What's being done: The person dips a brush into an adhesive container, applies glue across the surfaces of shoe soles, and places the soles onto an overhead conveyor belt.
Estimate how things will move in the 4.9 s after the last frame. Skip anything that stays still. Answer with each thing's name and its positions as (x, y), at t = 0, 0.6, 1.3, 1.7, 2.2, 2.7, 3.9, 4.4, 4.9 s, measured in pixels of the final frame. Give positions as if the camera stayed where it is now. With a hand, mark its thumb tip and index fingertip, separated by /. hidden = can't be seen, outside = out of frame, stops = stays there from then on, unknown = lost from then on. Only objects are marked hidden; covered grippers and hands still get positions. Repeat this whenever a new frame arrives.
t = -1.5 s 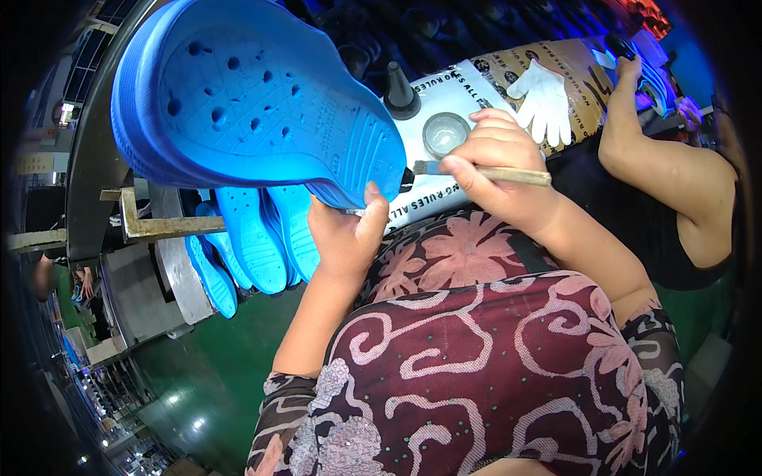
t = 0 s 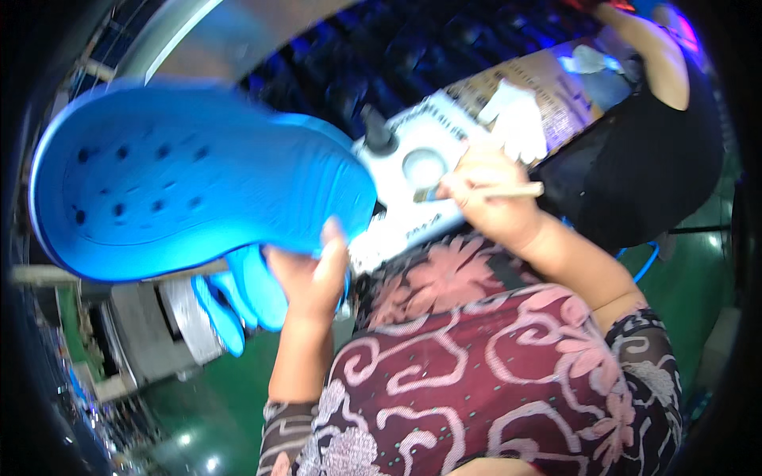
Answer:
wooden-handled glue brush: (479, 192) (540, 183) (475, 188) (483, 185) (462, 184) (450, 226) (459, 224) (479, 211) (543, 188)
stack of blue shoe soles: (256, 289) (256, 289) (256, 289) (230, 281) (249, 243) (273, 181) (255, 194) (236, 179) (570, 40)
right hand: (448, 186)/(454, 197) (522, 168)/(517, 183) (457, 180)/(454, 198) (470, 169)/(468, 187) (440, 170)/(439, 194) (418, 222)/(428, 226) (421, 226)/(433, 226) (446, 202)/(456, 210) (518, 177)/(517, 193)

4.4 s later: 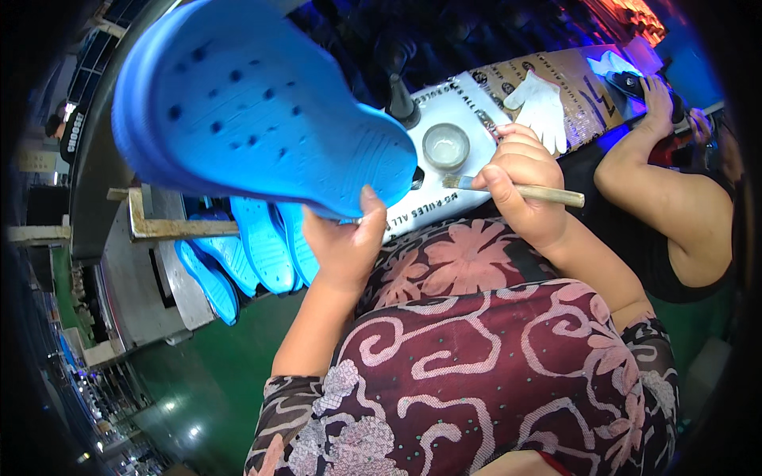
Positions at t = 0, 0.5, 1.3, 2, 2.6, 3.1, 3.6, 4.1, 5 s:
wooden-handled glue brush: (512, 189) (567, 179) (545, 179) (516, 180) (525, 164) (487, 197) (493, 189) (489, 199) (508, 198)
stack of blue shoe soles: (268, 119) (534, 60) hidden hidden hidden hidden hidden hidden hidden
stack of blue shoe soles: (300, 244) (300, 244) (300, 244) (300, 244) (284, 186) (314, 109) (324, 111) (307, 137) (294, 139)
left hand: (366, 191)/(333, 167) (578, 94)/(554, 54) (309, 220)/(287, 194) (310, 266)/(290, 257) (357, 226)/(327, 202) (390, 199)/(354, 166) (392, 200)/(358, 168) (393, 198)/(364, 171) (395, 193)/(362, 165)
right hand: (481, 175)/(488, 186) (545, 164)/(542, 180) (536, 160)/(526, 179) (500, 161)/(496, 184) (512, 138)/(500, 163) (454, 187)/(465, 194) (455, 181)/(468, 188) (457, 193)/(466, 194) (474, 179)/(481, 190)

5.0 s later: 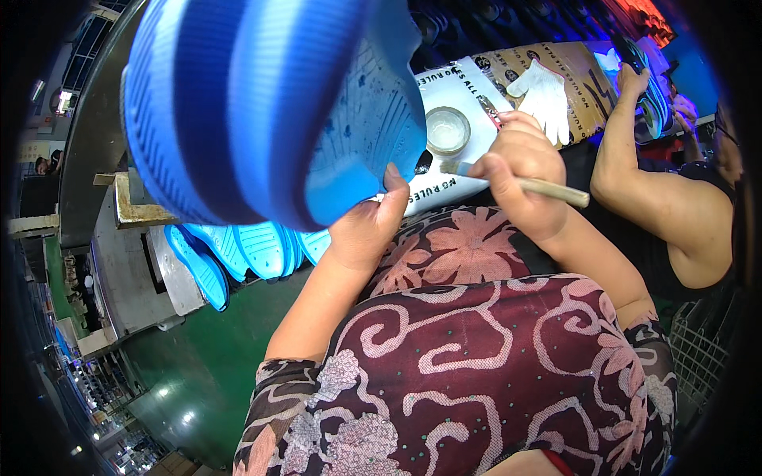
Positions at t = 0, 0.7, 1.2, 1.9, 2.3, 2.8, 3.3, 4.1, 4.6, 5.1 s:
wooden-handled glue brush: (514, 182) (562, 169) (555, 170) (526, 143) (463, 129) (493, 118) (509, 147) (482, 167) (488, 172) (489, 173)
stack of blue shoe soles: (264, 248) (264, 248) (264, 248) (264, 248) (261, 201) (265, 174) (284, 104) (286, 90) (276, 95) (266, 100)
right hand: (481, 161)/(487, 173) (552, 146)/(542, 162) (547, 151)/(536, 165) (509, 122)/(497, 137) (448, 124)/(455, 129) (468, 110)/(472, 119) (495, 117)/(480, 136) (447, 157)/(455, 163) (448, 164)/(458, 167) (450, 160)/(464, 170)

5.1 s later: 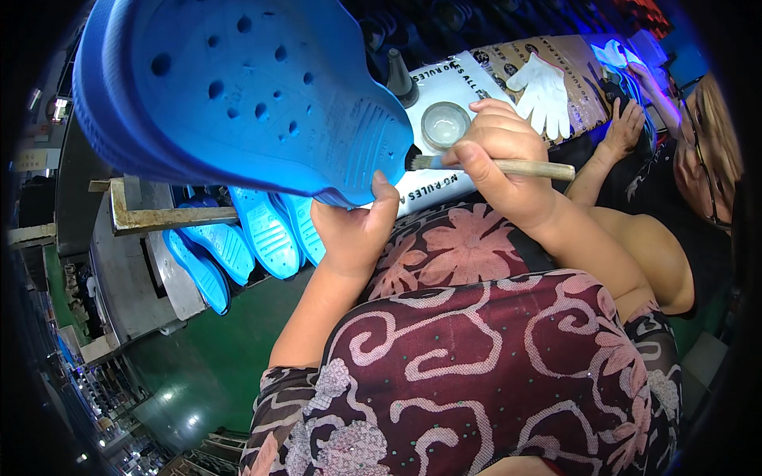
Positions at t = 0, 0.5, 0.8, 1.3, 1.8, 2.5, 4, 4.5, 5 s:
wooden-handled glue brush: (492, 167) (489, 168) (504, 160) (514, 157) (565, 146) (583, 161) (535, 136) (501, 171) (504, 171)
stack of blue shoe soles: (250, 95) (262, 87) (264, 88) (291, 88) outside hidden hidden hidden hidden
stack of blue shoe soles: (305, 226) (305, 226) (305, 226) (305, 226) (305, 226) hidden (276, 143) (302, 70) (302, 72)
left hand: (380, 176)/(365, 158) (382, 170)/(366, 150) (382, 168)/(366, 149) (387, 171)/(363, 147) (381, 127)/(334, 76) unknown
right hand: (450, 154)/(465, 165) (449, 155)/(466, 162) (459, 146)/(473, 158) (470, 138)/(481, 153) (542, 118)/(535, 141) (572, 139)/(565, 156) (515, 108)/(501, 140) (459, 162)/(472, 171) (461, 157)/(477, 167)

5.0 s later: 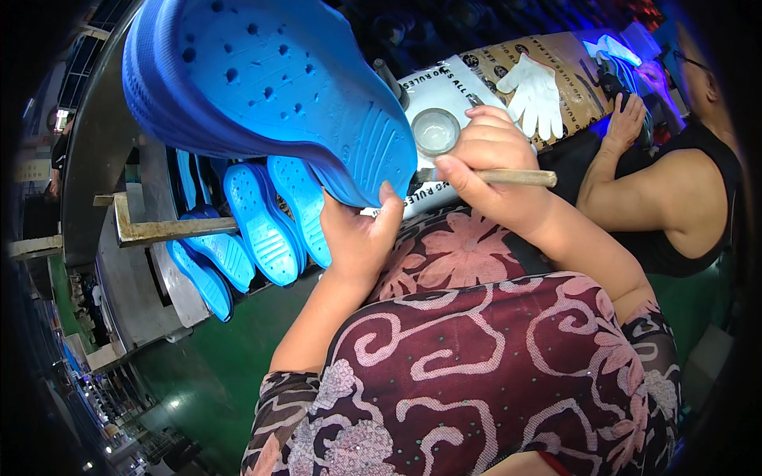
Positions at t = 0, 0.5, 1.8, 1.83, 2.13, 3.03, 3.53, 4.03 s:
wooden-handled glue brush: (486, 176) (493, 166) (499, 155) (497, 158) (501, 156) (502, 177) (506, 170) (525, 152)
stack of blue shoe soles: (280, 95) (274, 108) (263, 104) (264, 103) (277, 105) (249, 123) (240, 166) (282, 120)
left hand: (390, 186)/(361, 160) (398, 187)/(376, 165) (390, 181)/(358, 157) (389, 180)/(356, 156) (385, 177)/(348, 152) (391, 184)/(365, 165) (394, 184)/(376, 164) (380, 177)/(336, 145)
right hand: (442, 165)/(460, 173) (437, 166)/(456, 170) (457, 135)/(461, 158) (455, 137)/(460, 158) (457, 136)/(463, 155) (448, 171)/(465, 174) (457, 158)/(469, 171) (514, 121)/(498, 148)

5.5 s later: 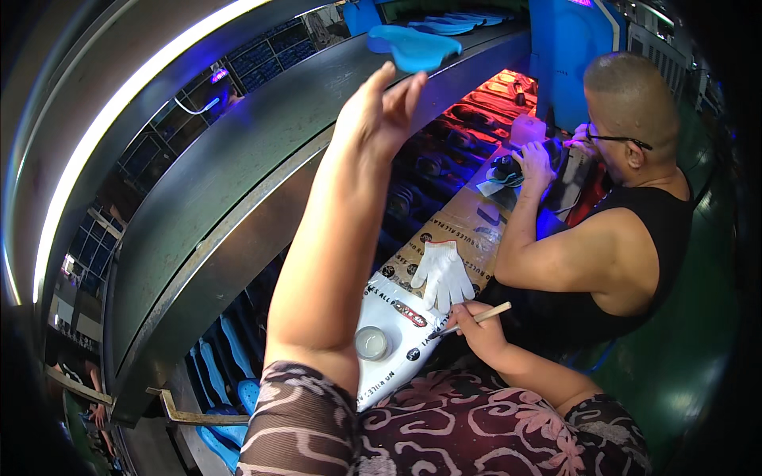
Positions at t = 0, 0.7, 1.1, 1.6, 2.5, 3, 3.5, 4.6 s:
wooden-handled glue brush: (469, 322) (436, 326) (425, 338) (398, 347) (388, 376) (385, 378) (380, 380) (403, 367)
stack of blue shoe soles: (249, 395) (249, 395) (244, 420) (250, 387) (255, 363) (249, 365) (245, 365) (232, 359)
left hand: (393, 76)/(399, 84) (274, 459)/(280, 463) (274, 438)/(278, 439) (314, 404)/(303, 394) (330, 394)/(318, 383) (333, 393)/(323, 385) (329, 391)/(315, 381) (318, 386)/(305, 375)
right hand: (455, 309)/(451, 326) (426, 309)/(426, 328) (412, 321)/(415, 339) (376, 337)/(380, 353) (362, 379)/(372, 377) (361, 379)/(371, 379) (359, 378)/(369, 382) (379, 362)/(389, 369)

